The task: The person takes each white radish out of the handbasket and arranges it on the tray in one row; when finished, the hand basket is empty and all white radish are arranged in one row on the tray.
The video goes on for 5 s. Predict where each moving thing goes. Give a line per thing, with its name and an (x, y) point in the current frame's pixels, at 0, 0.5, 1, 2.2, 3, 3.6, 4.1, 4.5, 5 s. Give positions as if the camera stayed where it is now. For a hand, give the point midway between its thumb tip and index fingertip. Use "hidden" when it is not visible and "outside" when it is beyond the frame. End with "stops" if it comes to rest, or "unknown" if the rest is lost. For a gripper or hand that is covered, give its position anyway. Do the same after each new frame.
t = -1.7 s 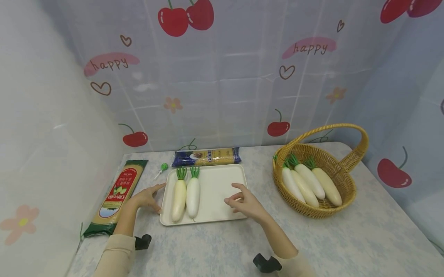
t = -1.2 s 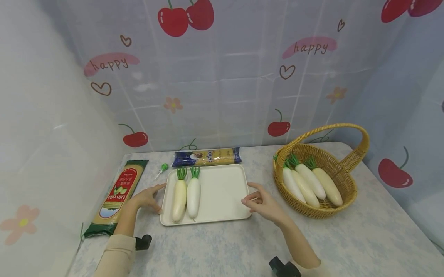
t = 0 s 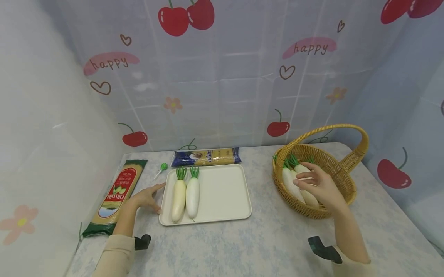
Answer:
right hand: (300, 171) (311, 169) (311, 172) (297, 177) (302, 176) (309, 175) (313, 176) (312, 176) (314, 180)

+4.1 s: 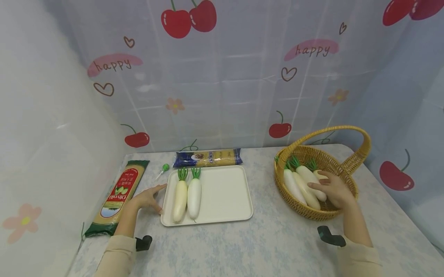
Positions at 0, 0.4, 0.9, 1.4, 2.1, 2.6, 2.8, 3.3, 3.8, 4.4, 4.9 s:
cream-colored radish with green top: (305, 189) (305, 189) (305, 189) (305, 189) (305, 188) (304, 183) (304, 183) (305, 179) (307, 176) (312, 179) (317, 184)
right hand: (315, 177) (314, 177) (316, 182) (310, 185) (310, 182) (309, 180) (309, 179) (310, 177) (316, 175) (321, 179) (328, 185)

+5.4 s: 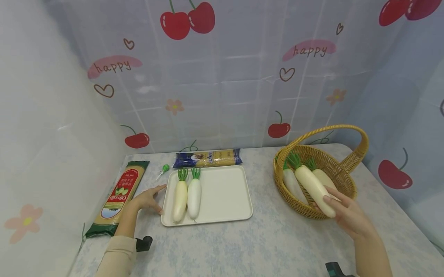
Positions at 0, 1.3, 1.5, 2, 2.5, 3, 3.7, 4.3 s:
cream-colored radish with green top: (314, 189) (307, 211) (300, 209) (282, 201) (269, 193) (258, 188) (243, 184) (231, 188)
right hand: (324, 193) (318, 214) (310, 212) (291, 205) (277, 196) (265, 192) (248, 187) (236, 190)

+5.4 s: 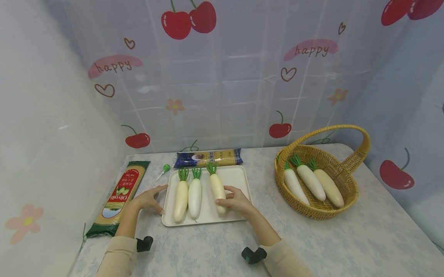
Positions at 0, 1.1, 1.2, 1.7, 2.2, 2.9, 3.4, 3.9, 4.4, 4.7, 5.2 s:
cream-colored radish with green top: (218, 193) (209, 196) stops
right hand: (221, 194) (212, 197) (212, 197) (212, 199) (212, 201) (216, 201) (228, 200) (242, 200) (260, 198) (271, 196) (290, 182)

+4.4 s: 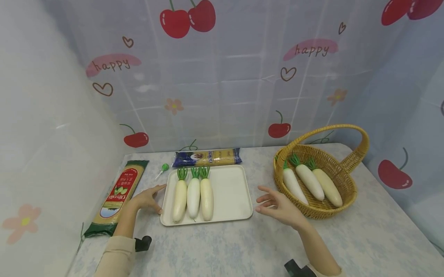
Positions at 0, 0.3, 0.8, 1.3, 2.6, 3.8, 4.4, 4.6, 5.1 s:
white radish with green top: (293, 185) (293, 185) (293, 185) (293, 185) (293, 185) (293, 184) (293, 182) (296, 180) (303, 177)
right hand: (259, 198) (270, 196) (289, 181) (299, 174) (299, 177) (292, 180) (294, 177) (297, 173) (306, 166)

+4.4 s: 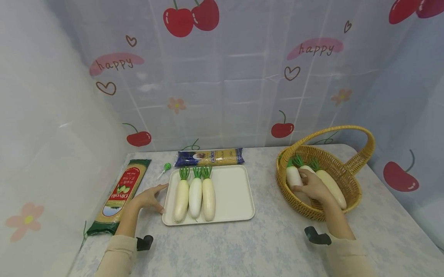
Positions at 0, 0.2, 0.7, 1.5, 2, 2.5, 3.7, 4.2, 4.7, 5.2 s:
white radish with green top: (296, 184) (299, 182) (306, 179) (315, 179) (313, 187) (309, 196) (293, 207) (282, 204) (270, 197) (259, 189)
right hand: (297, 178) (300, 174) (310, 168) (321, 169) (319, 177) (313, 185) (295, 197) (285, 193) (273, 186) (261, 181)

